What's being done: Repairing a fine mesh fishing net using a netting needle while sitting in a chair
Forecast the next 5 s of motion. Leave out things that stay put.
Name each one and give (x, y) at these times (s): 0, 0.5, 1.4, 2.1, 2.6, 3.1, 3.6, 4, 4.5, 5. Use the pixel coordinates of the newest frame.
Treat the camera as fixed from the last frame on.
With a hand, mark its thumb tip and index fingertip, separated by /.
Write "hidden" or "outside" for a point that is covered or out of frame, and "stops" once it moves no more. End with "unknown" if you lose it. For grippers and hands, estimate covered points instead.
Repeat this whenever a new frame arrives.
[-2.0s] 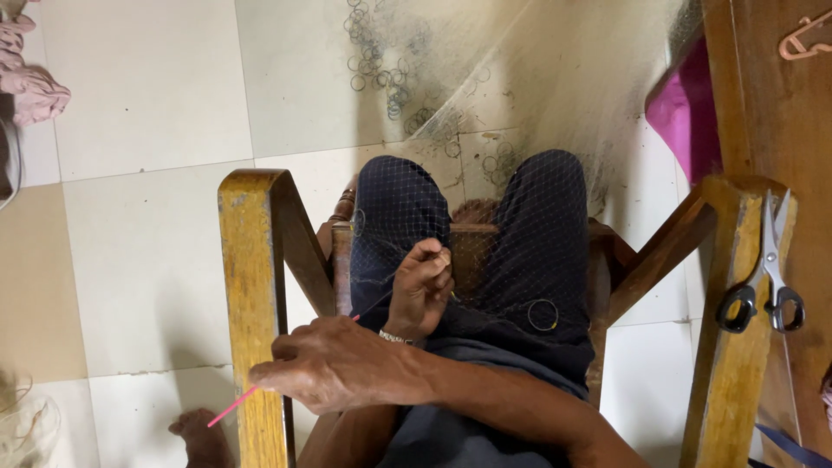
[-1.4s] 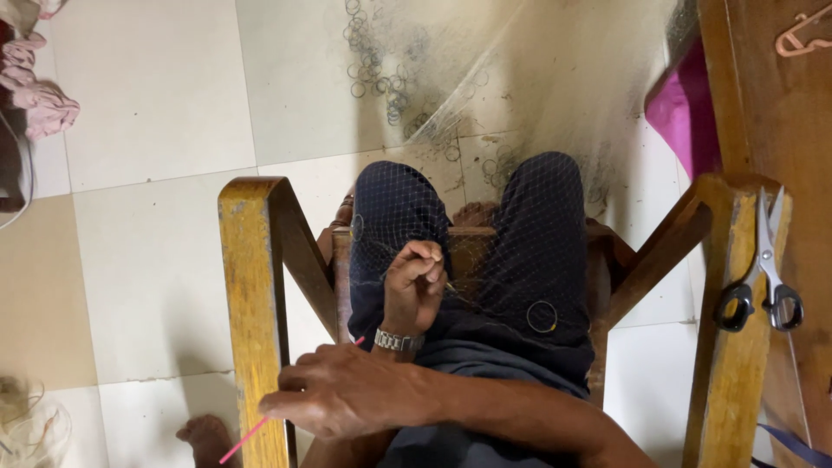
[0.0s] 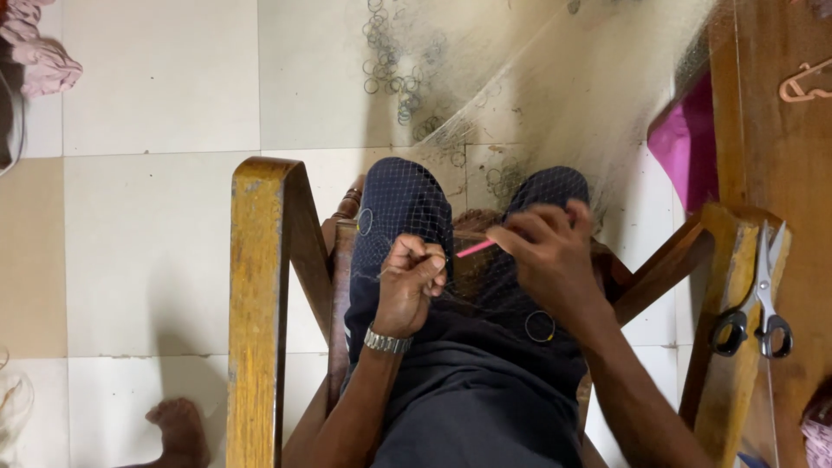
pink netting needle: (501, 241) (474, 226) (450, 267) (403, 396) (284, 394) (278, 293) (479, 264) (471, 260) (438, 255) (454, 257)
fine mesh fishing net: (538, 138) (533, 137) (534, 135) (537, 140) (521, 135) (521, 133) (518, 140) (525, 135) stops
left hand: (441, 258)/(420, 255) (439, 257)/(418, 253) (438, 253)/(420, 253) (436, 251)/(419, 257) (426, 264)/(416, 264) (419, 265)/(428, 270) (415, 257)/(426, 272) (417, 255)/(429, 269) (426, 260)/(425, 273) (426, 264)/(425, 259)
right hand: (509, 239)/(494, 239) (470, 231)/(460, 234) (448, 269)/(440, 269) (394, 384)/(397, 397) (294, 363)/(292, 383) (278, 287)/(272, 299) (486, 261)/(483, 261) (478, 257)/(471, 255) (423, 262)/(423, 252) (464, 245)/(460, 241)

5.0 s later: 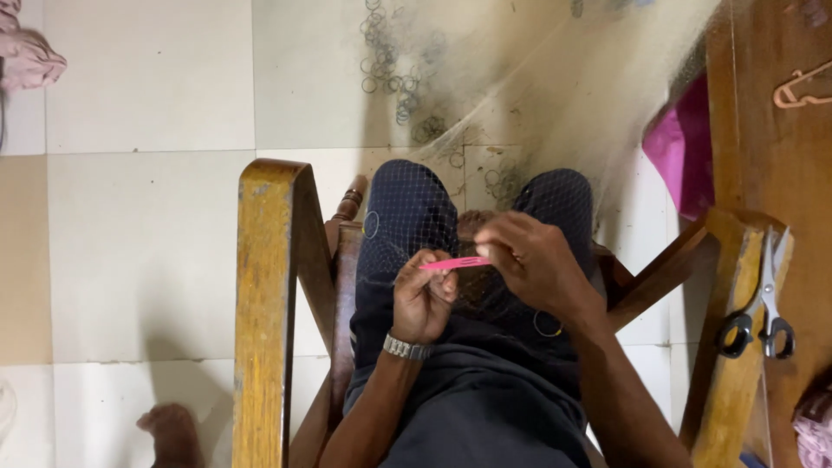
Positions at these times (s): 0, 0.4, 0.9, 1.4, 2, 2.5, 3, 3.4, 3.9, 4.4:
pink netting needle: (465, 261) (464, 264) (463, 262) (459, 265) (417, 354) (429, 400) (439, 422) (449, 394) (440, 369) (461, 316)
fine mesh fishing net: (538, 138) (541, 139) (543, 137) (550, 136) (563, 137) (560, 143) (565, 145) (571, 146) (560, 144) (561, 144)
left hand: (433, 267)/(432, 263) (424, 261)/(428, 266) (431, 263)/(431, 269) (460, 267)/(456, 269) (440, 255)/(443, 267) (449, 251)/(454, 254) (451, 240)/(469, 252) (464, 216)/(466, 219) (437, 224)/(440, 229) (440, 223)/(440, 226)
right hand: (476, 249)/(472, 245) (480, 270)/(483, 261) (484, 268)/(482, 265) (463, 274)/(462, 255) (431, 347)/(423, 340) (440, 384)/(422, 383) (448, 399)/(429, 403) (468, 374)/(445, 379) (456, 351)/(433, 356) (465, 319)/(456, 307)

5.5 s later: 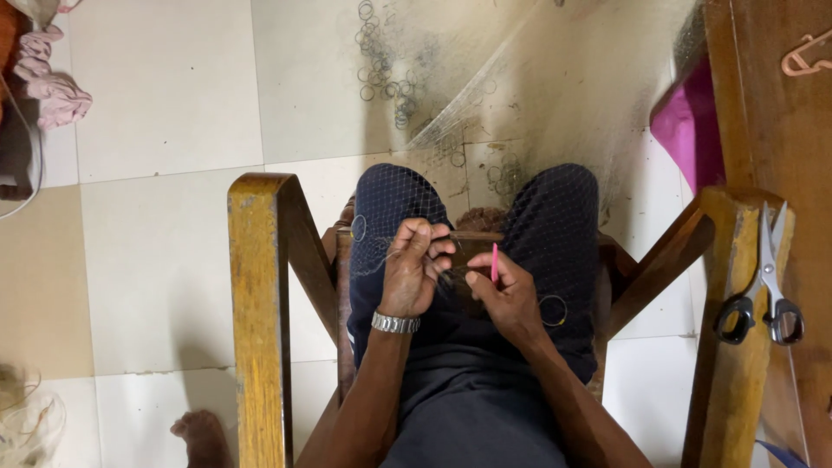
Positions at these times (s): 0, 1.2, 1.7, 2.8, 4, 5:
pink netting needle: (494, 266) (487, 241) (488, 249) (487, 258) (448, 370) (285, 426)
fine mesh fishing net: (538, 137) (533, 136) (529, 136) (531, 137) (512, 140) (493, 146)
left hand: (423, 226)/(426, 228) (431, 232)/(435, 238) (440, 237)/(443, 242) (437, 261)/(436, 256) (425, 276)/(416, 272) (421, 296)/(410, 292)
right hand: (470, 274)/(469, 264) (451, 245)/(451, 245) (452, 257)/(453, 259) (451, 264)/(452, 263) (450, 378)/(434, 366) (269, 435)/(276, 428)

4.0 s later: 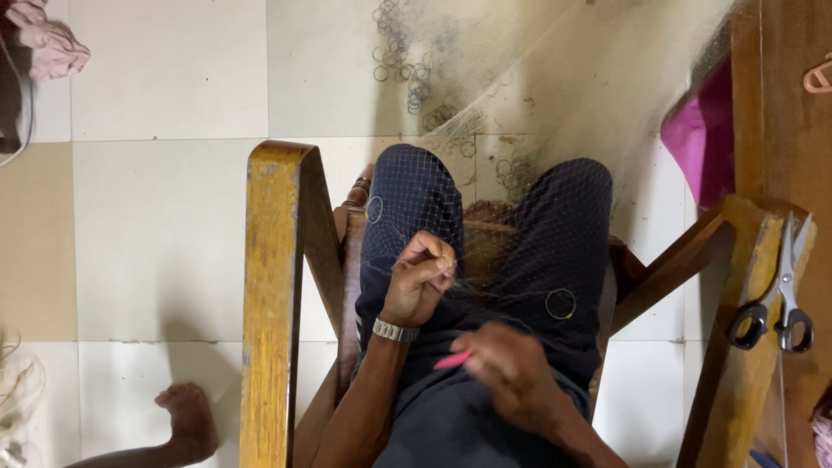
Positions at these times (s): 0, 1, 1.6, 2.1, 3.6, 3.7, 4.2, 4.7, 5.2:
pink netting needle: (471, 356) (302, 402) (279, 263) (487, 193) (478, 266) (483, 268) (448, 251) (384, 394) (394, 412)
fine mesh fishing net: (549, 130) (532, 133) (548, 131) (533, 126) (550, 127) stops
left hand: (446, 262)/(436, 257) (442, 281)/(431, 276) (446, 273)/(440, 267) (435, 271)/(428, 266) (441, 264)/(437, 256) (441, 264)/(436, 256) (451, 266)/(446, 258) (448, 259)/(440, 257) (445, 266)/(437, 260)
right hand: (475, 363)/(455, 351) (285, 409)/(293, 403) (299, 267)/(273, 263) (497, 193)/(483, 180) (479, 270)/(480, 262) (483, 272)/(484, 264) (448, 255)/(448, 242) (391, 377)/(388, 377) (351, 461)/(353, 447)

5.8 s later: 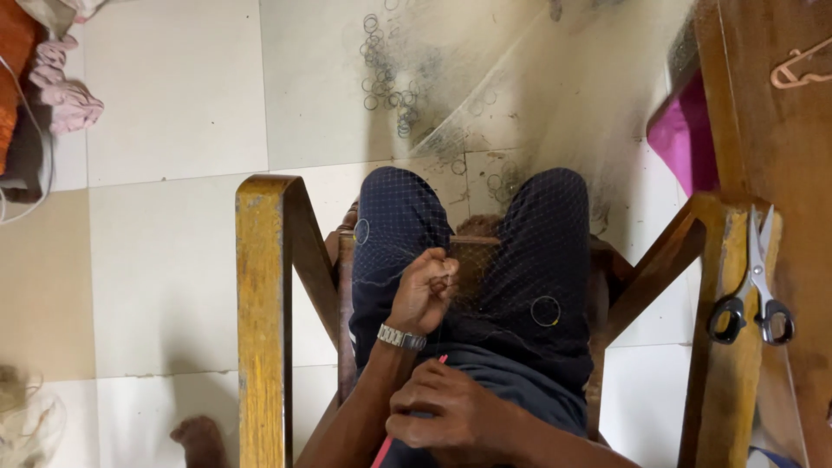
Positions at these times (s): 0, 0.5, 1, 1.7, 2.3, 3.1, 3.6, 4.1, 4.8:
pink netting needle: (406, 416) (418, 420) (416, 412) (390, 412) (423, 403) (496, 328) (530, 344) (626, 309) (482, 257)
fine mesh fishing net: (537, 142) (550, 144) (535, 144) (550, 146) (564, 148) (534, 150) (541, 151) (526, 148) (521, 147)
left hand: (453, 269)/(440, 258) (446, 274)/(445, 268) (427, 271)/(421, 272) (428, 276)/(429, 269) (440, 288)/(437, 272) (439, 288)/(420, 283) (436, 287)/(420, 283) (446, 295)/(428, 281) (440, 294)/(426, 277)
right hand: (408, 424)/(390, 427) (427, 422)/(403, 425) (443, 399)/(417, 401) (402, 403)/(384, 410) (422, 391)/(415, 397) (514, 347)/(502, 327) (537, 360)/(523, 342) (634, 289)/(590, 257) (493, 247)/(500, 258)

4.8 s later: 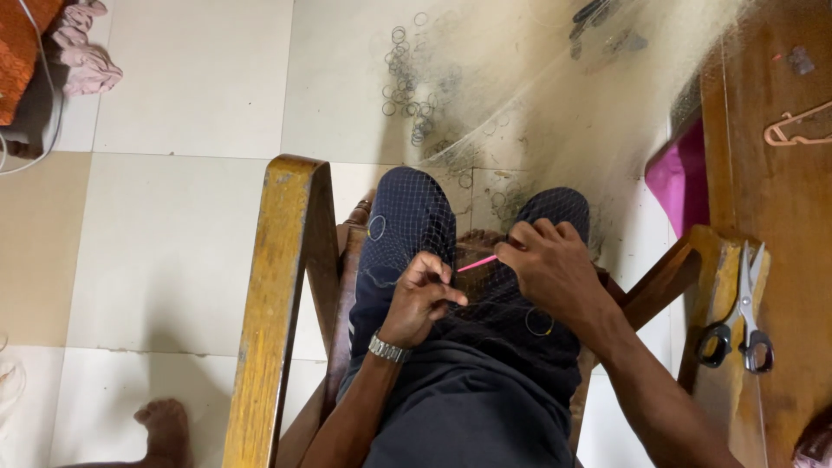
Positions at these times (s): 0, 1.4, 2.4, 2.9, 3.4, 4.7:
pink netting needle: (497, 257) hidden hidden hidden hidden (486, 213)
left hand: (448, 290)/(438, 272) (449, 274)/(434, 275) (445, 278)/(449, 285) (444, 291)/(439, 287) (453, 292)/(445, 284) (450, 292)/(438, 291)
right hand: (509, 248)/(513, 260) outside/(369, 467) outside unknown

